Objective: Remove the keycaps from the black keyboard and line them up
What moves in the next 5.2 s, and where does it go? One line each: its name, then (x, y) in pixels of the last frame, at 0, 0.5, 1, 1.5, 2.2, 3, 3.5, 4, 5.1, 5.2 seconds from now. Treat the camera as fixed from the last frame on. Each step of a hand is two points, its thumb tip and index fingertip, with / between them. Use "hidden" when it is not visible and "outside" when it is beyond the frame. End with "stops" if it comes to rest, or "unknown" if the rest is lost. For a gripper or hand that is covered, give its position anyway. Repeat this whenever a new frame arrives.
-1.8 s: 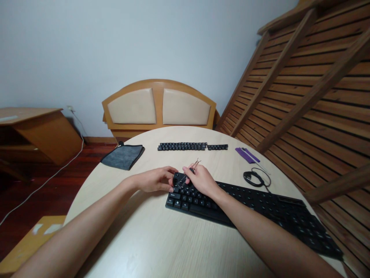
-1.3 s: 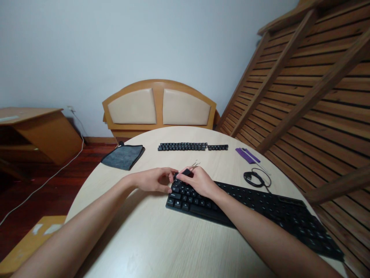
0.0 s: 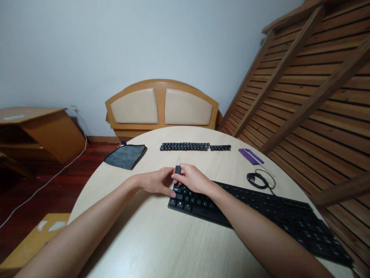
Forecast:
wire keycap puller with black handle: (178, 170) (175, 174) (177, 176) (179, 177) (169, 172) (175, 173) (198, 151) (207, 161) (202, 163) (201, 163)
wide black keycap: hidden hidden hidden hidden hidden hidden hidden (179, 166) (161, 152) (161, 152)
left hand: (175, 197)/(179, 180) (177, 196)/(183, 178) (178, 179)/(177, 178) (180, 184)/(178, 187) (175, 176)/(173, 181) (182, 177)/(183, 178) (195, 189)/(194, 184) (181, 166)/(182, 165) (162, 154)/(162, 152) (162, 153)/(162, 151)
right hand: (170, 176)/(175, 177) (173, 184)/(171, 184) (176, 185)/(176, 188) (180, 193)/(180, 192) (179, 194)/(180, 192) (186, 181)/(181, 178) (201, 159)/(199, 156) (208, 161)/(201, 160) (201, 161)/(200, 165) (201, 161)/(200, 165)

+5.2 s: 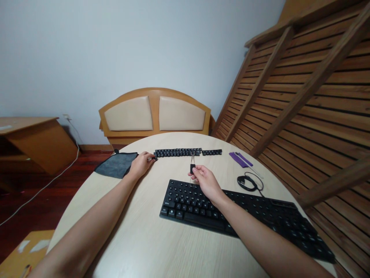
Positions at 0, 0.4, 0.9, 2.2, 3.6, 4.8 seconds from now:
wire keycap puller with black handle: (193, 168) (192, 169) (185, 180) (185, 196) (192, 188) (196, 177)
small black keycap: (177, 199) (177, 199) (177, 199) hidden (186, 197) (188, 193)
left hand: (155, 160)/(155, 158) (154, 159)/(154, 158) (169, 168)/(170, 165) (179, 198)/(189, 197) (186, 209)/(186, 205) (187, 195)/(192, 193)
right hand: (192, 167)/(191, 170) (190, 169)/(191, 171) (182, 183)/(185, 180) (185, 202)/(185, 201) (187, 191)/(189, 194) (190, 179)/(192, 183)

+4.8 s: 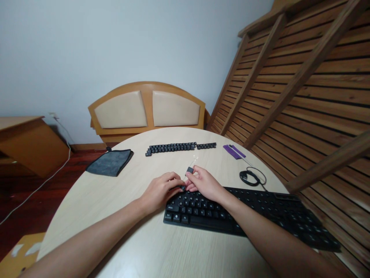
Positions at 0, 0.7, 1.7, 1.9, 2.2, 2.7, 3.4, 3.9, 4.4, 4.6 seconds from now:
wire keycap puller with black handle: (190, 171) (190, 170) (189, 171) (189, 171) (188, 172) (187, 174) (189, 185) (187, 189) (188, 192) (188, 195)
small black keycap: (183, 187) (174, 163) (152, 154) stops
left hand: (181, 189)/(187, 186) (173, 165)/(175, 161) (153, 155)/(154, 153) (153, 155)/(154, 152) (152, 155)/(153, 153) (154, 155)/(154, 151) (179, 204)/(185, 190) (180, 209)/(185, 191) stops
right hand: (185, 173)/(187, 177) (185, 171)/(188, 176) (185, 173)/(186, 178) (185, 174)/(186, 179) (184, 174)/(186, 179) (182, 176)/(186, 181) (187, 189)/(188, 189) (187, 195)/(189, 196) (186, 200)/(190, 199) (187, 201)/(190, 202)

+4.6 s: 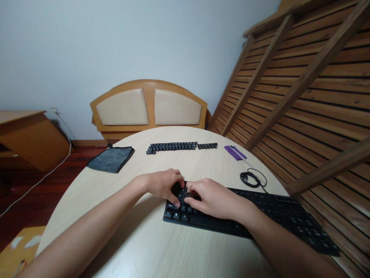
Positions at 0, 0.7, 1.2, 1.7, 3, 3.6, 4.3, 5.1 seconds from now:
wire keycap puller with black handle: (188, 194) (193, 176) (196, 166) (199, 164) (201, 163) (199, 163) (198, 164) (194, 170)
small black keycap: hidden (187, 192) (186, 177) (188, 176) (184, 161) (158, 149) stops
left hand: (179, 206)/(183, 190) (184, 200)/(184, 188) (188, 182)/(187, 175) (188, 177)/(193, 176) (183, 164)/(186, 161) (162, 151)/(162, 148) (159, 154)/(159, 152) (159, 154)/(160, 151)
right hand: (187, 200)/(191, 201) (188, 180)/(187, 184) (190, 170)/(189, 173) (190, 167)/(192, 171) (192, 163)/(193, 169) (191, 166)/(191, 171) (191, 167)/(190, 173) (189, 174)/(189, 179)

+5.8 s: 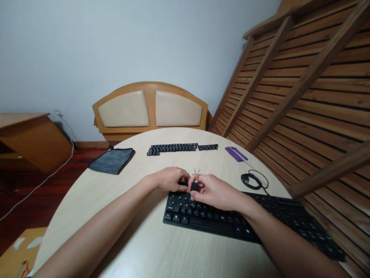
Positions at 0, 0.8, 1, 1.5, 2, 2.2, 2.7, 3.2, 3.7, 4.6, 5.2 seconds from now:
wire keycap puller with black handle: (195, 186) (195, 185) (194, 187) (194, 192) (195, 185) (198, 178) (202, 167) (204, 164) (205, 164) (202, 167) (201, 166)
small black keycap: hidden hidden hidden hidden hidden (193, 194) (192, 178) (193, 174) (193, 174) (162, 153) (160, 153)
left hand: (188, 190)/(186, 187) (189, 186)/(187, 184) (188, 186)/(188, 184) (188, 186)/(192, 183) (188, 186)/(191, 183) (188, 186)/(191, 183) (192, 180)/(192, 179) (192, 177)/(195, 171) (193, 176)/(198, 173) (162, 154)/(163, 152) (161, 154)/(162, 152)
right hand: (193, 194)/(190, 192) (192, 190)/(193, 199) (192, 193)/(193, 201) (190, 196)/(190, 199) (191, 190)/(197, 196) (192, 184)/(194, 189) (195, 169)/(195, 173) (195, 167)/(195, 171) (196, 166)/(196, 171) (193, 170)/(193, 174) (193, 170)/(194, 168)

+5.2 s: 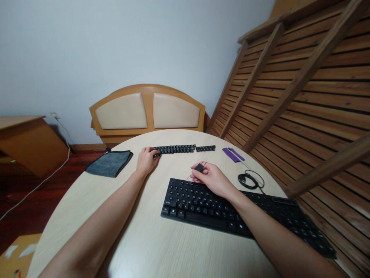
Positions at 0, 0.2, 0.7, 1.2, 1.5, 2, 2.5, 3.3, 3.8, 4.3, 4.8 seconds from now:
wire keycap puller with black handle: (199, 168) (202, 167) (200, 174) (198, 183) (198, 186) (193, 187) (194, 180) (201, 169) (202, 167) stops
black keyboard: (242, 215) (242, 215) (242, 215) (242, 215) (242, 215) (235, 207) stops
small black keycap: hidden hidden hidden hidden hidden hidden (191, 194) (192, 180) (191, 177) stops
left hand: (159, 156)/(160, 154) (159, 156)/(159, 154) (161, 157)/(162, 153) (189, 188)/(191, 182) (189, 190)/(192, 184) (184, 183)/(193, 180) (186, 181)/(192, 180) (189, 182)/(193, 179) (190, 178)/(190, 175) (190, 175)/(191, 173) (191, 178)/(195, 175)
right hand: (191, 171)/(191, 170) (192, 169)/(193, 170) (193, 177)/(193, 182) (193, 188)/(194, 194) (192, 191)/(195, 197) (187, 190)/(190, 194) (187, 182)/(192, 194) (191, 170)/(192, 179) (193, 165)/(190, 171) stops

